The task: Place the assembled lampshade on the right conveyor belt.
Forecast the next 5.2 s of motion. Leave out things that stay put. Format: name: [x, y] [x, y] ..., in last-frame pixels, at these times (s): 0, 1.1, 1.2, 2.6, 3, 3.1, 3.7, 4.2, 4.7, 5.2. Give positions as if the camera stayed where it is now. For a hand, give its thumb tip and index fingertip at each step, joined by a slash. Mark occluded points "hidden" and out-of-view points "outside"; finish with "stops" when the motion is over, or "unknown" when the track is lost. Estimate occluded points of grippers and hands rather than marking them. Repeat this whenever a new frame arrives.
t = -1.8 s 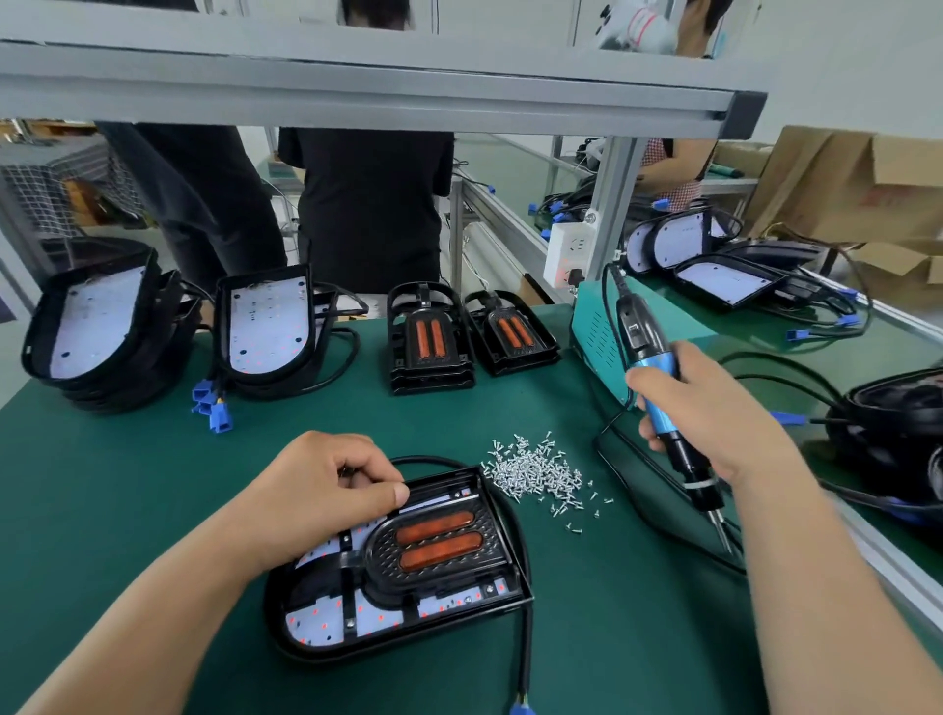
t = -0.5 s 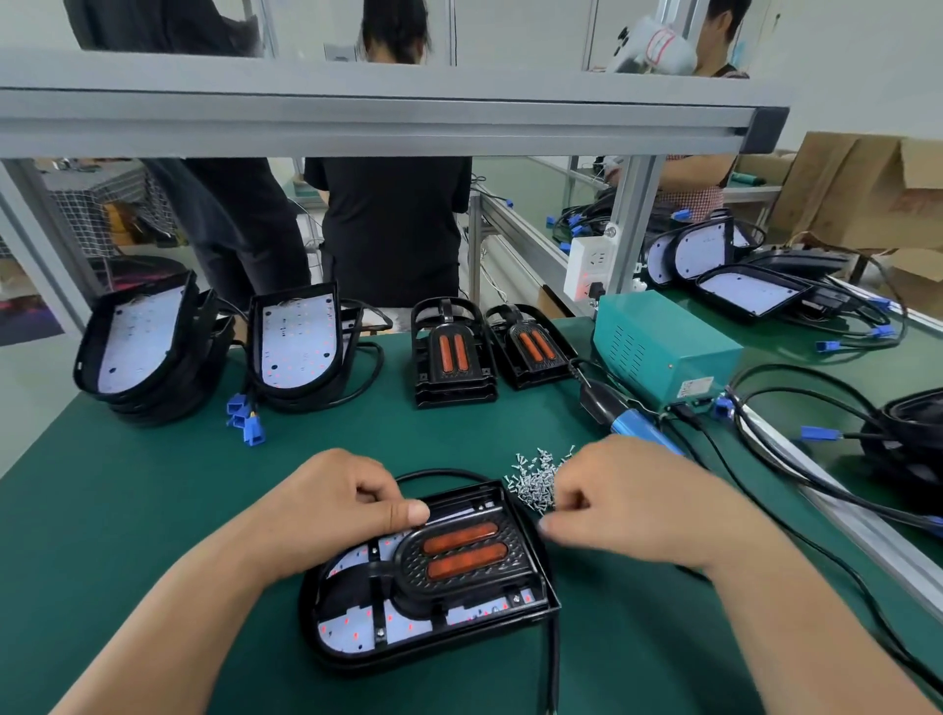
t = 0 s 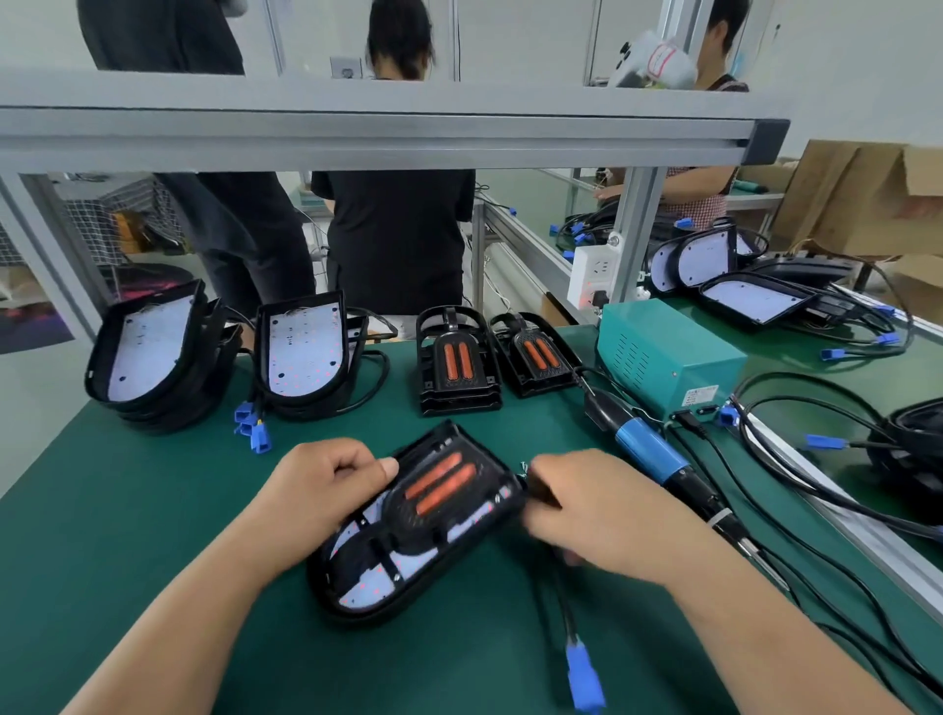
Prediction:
assembled black lamp with orange strips: [415, 523] [489, 434] [522, 412] outside outside outside outside outside hidden hidden
left hand: [394, 467]/[355, 498] [380, 421]/[390, 469] [384, 424]/[393, 470] [377, 417]/[382, 459] [384, 417]/[387, 463] [389, 420]/[394, 463] unknown
right hand: [527, 512]/[551, 520] [539, 418]/[528, 359] [570, 399]/[557, 339] outside outside outside unknown

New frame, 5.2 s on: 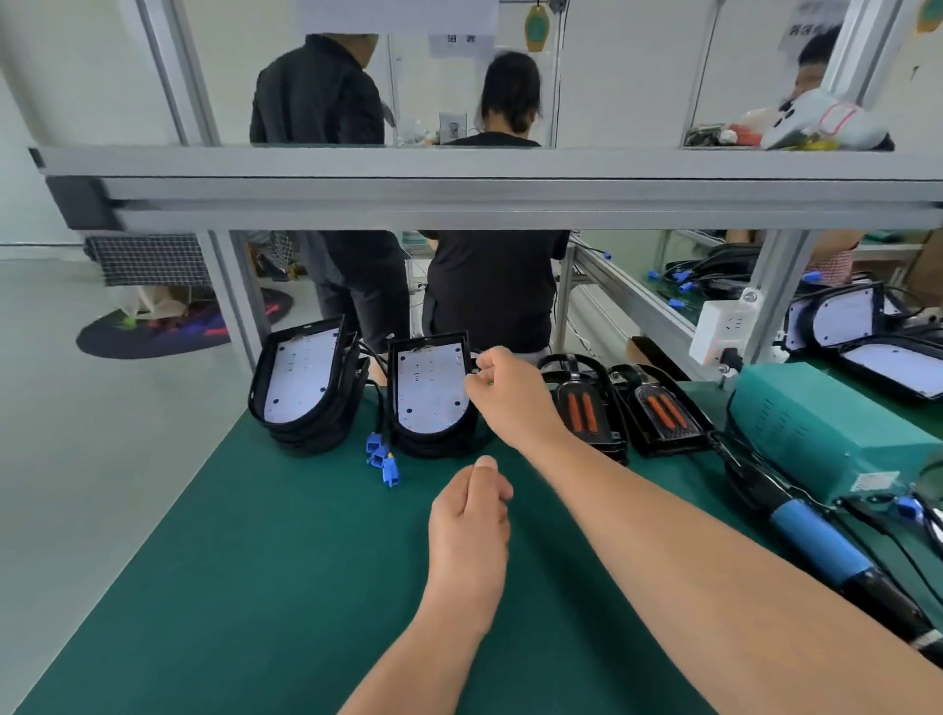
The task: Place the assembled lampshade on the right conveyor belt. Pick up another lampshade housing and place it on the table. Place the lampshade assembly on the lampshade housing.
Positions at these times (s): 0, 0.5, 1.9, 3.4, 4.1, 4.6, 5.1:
black lamp housing with white LED board: [432, 386] [431, 386] [581, 514] hidden outside outside [654, 703]
black lampshade frame with orange strips: [581, 405] [581, 405] [581, 405] [581, 405] [581, 405] [579, 409] [610, 423]
left hand: [488, 466]/[502, 507] [476, 464]/[491, 502] [496, 492]/[502, 508] unknown
right hand: [475, 380]/[479, 372] [477, 385]/[481, 384] [540, 416]/[531, 389] unknown

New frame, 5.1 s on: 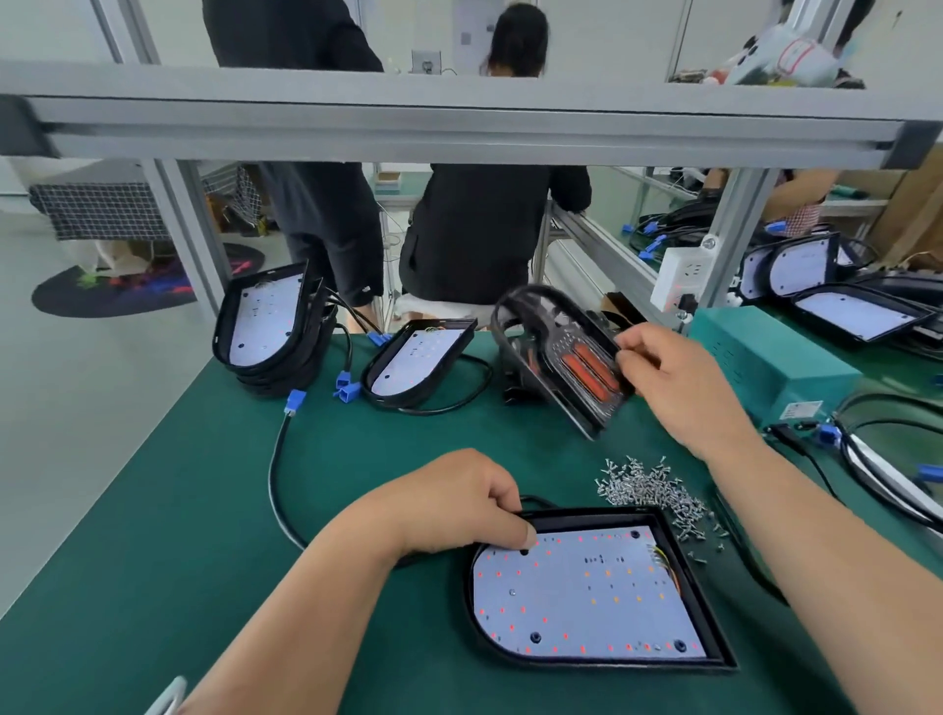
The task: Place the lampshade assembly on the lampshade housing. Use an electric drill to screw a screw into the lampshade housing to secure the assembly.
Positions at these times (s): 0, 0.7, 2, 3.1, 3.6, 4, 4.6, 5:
blue and black electric screwdriver: [747, 436] [747, 436] [747, 436] [802, 413] [832, 356] [746, 375] [728, 380] [725, 376]
black lamp housing with white LED board: [589, 593] [598, 606] [571, 611] stops
black lampshade frame with orange strips: [567, 361] [613, 576] [583, 605] stops
left hand: [532, 538]/[499, 534] [523, 513]/[514, 532] [475, 456]/[479, 432] [504, 437]/[519, 437] [523, 460]/[534, 450] [538, 484]/[549, 471] [544, 485]/[556, 473] [546, 491]/[557, 475]
right hand: [619, 356]/[608, 352] [632, 496]/[620, 497] [652, 484]/[639, 448] [778, 420]/[763, 410] [781, 317]/[785, 320] [696, 327]/[699, 332] [679, 337]/[685, 335] [668, 336]/[677, 334]

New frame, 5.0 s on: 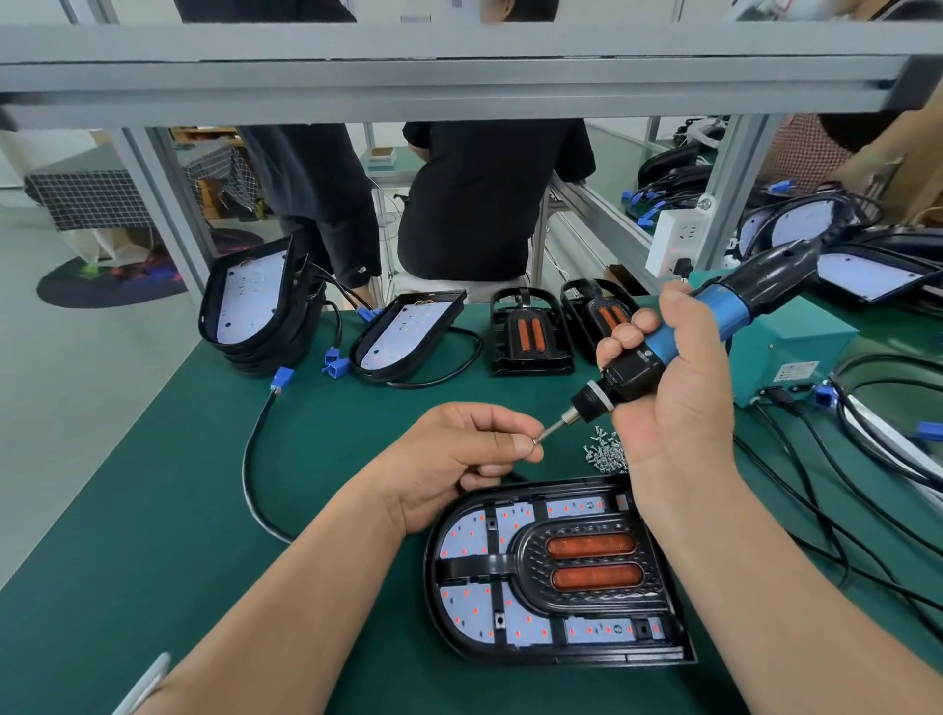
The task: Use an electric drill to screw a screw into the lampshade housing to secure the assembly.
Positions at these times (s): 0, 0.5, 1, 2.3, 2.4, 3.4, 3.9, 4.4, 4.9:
blue and black electric screwdriver: [695, 327] [693, 342] [683, 335] [552, 355] [548, 359] [647, 339] [683, 335] stops
small silver screw: [536, 441] [540, 447] [525, 462] [485, 524] [483, 525] hidden hidden hidden hidden
left hand: [529, 457]/[539, 441] [532, 461]/[542, 446] [487, 501]/[482, 506] [492, 498]/[484, 513] [492, 497]/[486, 512] [481, 456]/[513, 454] [499, 433]/[513, 442] [498, 415]/[507, 433] [499, 436]/[512, 433]
right hand: [650, 295]/[660, 293] [654, 304]/[655, 319] [644, 299]/[648, 307] [503, 360]/[514, 325] [500, 365]/[506, 331] [604, 316]/[609, 298] [643, 306]/[649, 292] [646, 310]/[652, 301] [645, 311]/[654, 302]

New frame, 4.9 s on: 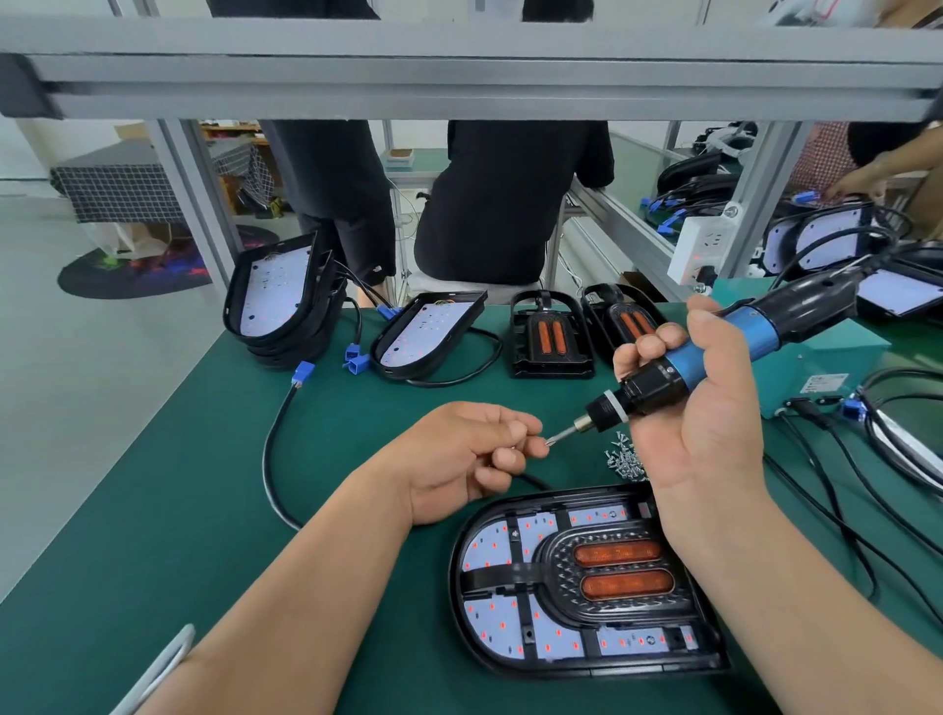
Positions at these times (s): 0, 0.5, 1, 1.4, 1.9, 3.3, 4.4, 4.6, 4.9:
blue and black electric screwdriver: [722, 345] [718, 347] [717, 347] [717, 348] [737, 345] [715, 334] [775, 337] [790, 337] [766, 343]
black lamp housing with white LED board: [582, 582] [582, 582] [582, 582] [582, 582] [582, 582] [582, 582] [582, 580] [571, 573] [564, 570]
black lampshade frame with orange strips: [594, 575] [594, 575] [594, 575] [594, 575] [594, 575] [594, 575] [593, 572] [581, 563] [574, 558]
small silver screw: [492, 436] [482, 429] hidden hidden hidden [546, 446] [585, 437] [615, 454] [614, 487]
left hand: [521, 437]/[535, 434] [484, 423]/[501, 400] [491, 432]/[510, 408] [508, 400]/[518, 403] [527, 439]/[551, 431] [539, 458]/[553, 443] [566, 496]/[568, 494] [555, 498]/[558, 496] [550, 495]/[551, 494]
right hand: [678, 315]/[687, 307] [673, 318]/[683, 309] [671, 320]/[679, 308] [672, 321]/[681, 308] [693, 315]/[703, 306] [689, 295]/[682, 317] [756, 286]/[736, 305] [775, 290]/[748, 308] [738, 303]/[728, 317]

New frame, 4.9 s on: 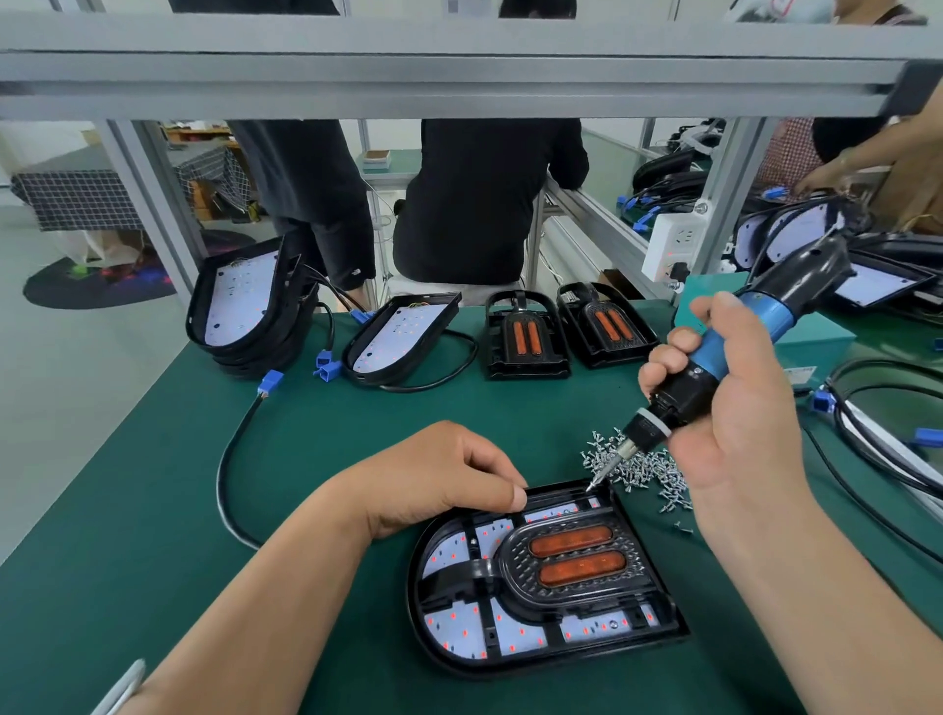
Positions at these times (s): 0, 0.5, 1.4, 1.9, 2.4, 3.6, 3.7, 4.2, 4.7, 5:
blue and black electric screwdriver: [732, 339] [725, 340] [718, 340] [716, 337] [699, 337] [703, 343] [713, 346] [710, 348] [704, 354] [701, 351]
left hand: [523, 500]/[524, 499] [522, 500]/[526, 498] [521, 502]/[526, 499] [521, 500]/[525, 499] [521, 504]/[523, 504] [522, 499]/[522, 502] [521, 496]/[522, 500] [493, 459]/[525, 463] [504, 444]/[529, 446] [513, 448]/[513, 447]
right hand: [704, 299]/[695, 314] [683, 304]/[685, 316] [676, 306]/[671, 314] [674, 304]/[668, 307] [652, 315]/[643, 299] [646, 349]/[629, 301] [660, 348]/[650, 298] [701, 305]/[678, 314] [686, 307]/[668, 317] [679, 306]/[666, 315]

